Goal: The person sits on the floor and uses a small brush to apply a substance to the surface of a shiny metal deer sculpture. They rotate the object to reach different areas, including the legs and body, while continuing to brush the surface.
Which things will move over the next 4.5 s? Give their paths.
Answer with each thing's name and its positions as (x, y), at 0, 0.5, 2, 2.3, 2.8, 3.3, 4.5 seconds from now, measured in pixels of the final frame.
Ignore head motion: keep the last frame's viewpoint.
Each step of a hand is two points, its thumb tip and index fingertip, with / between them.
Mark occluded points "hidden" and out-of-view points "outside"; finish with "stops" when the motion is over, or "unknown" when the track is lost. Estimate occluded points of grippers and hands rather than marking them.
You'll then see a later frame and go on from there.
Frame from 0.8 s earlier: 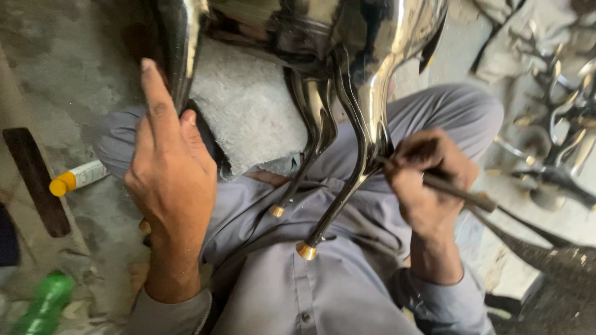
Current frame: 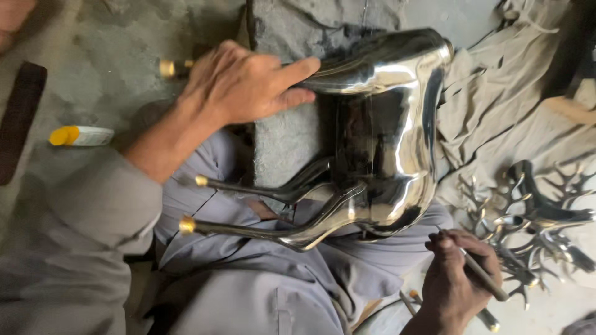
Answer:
shiny metal deer sculpture with gold hooves: (372, 140) (357, 120) (329, 95) (325, 94) (329, 96) (328, 97) (332, 103)
thin dark-handled brush tool: (473, 265) (428, 109) (410, 114) (410, 132) (398, 162) (395, 182) (421, 97)
left hand: (308, 96)/(311, 61) (317, 83)/(310, 41) (301, 38)/(273, 35) (302, 36)/(268, 41) (300, 40)/(272, 34) (297, 44)/(273, 31) (297, 41)/(272, 39)
right hand: (451, 238)/(454, 238) (397, 102)/(408, 99) (375, 103)/(381, 107) (377, 117)/(382, 122) (363, 141)/(372, 145) (363, 162)/(372, 167) (394, 93)/(402, 90)

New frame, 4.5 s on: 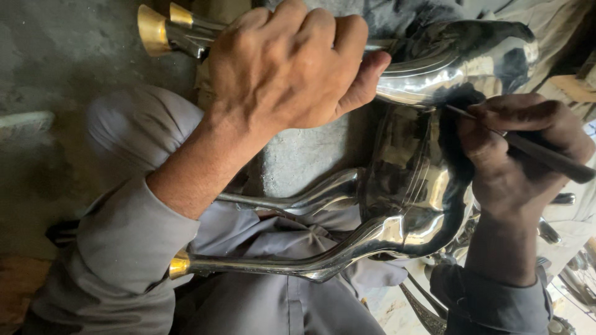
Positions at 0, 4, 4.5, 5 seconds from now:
shiny metal deer sculpture with gold hooves: (412, 154) (420, 154) (421, 149) (424, 150)
thin dark-handled brush tool: (521, 144) (463, 262) (461, 268) (459, 273)
left hand: (370, 54)/(321, 37) (364, 60)/(326, 31) (365, 61)/(334, 22) (360, 59)/(329, 25)
right hand: (480, 130)/(489, 124) (429, 227)/(432, 239) (427, 231)/(433, 241) (422, 233)/(429, 243)

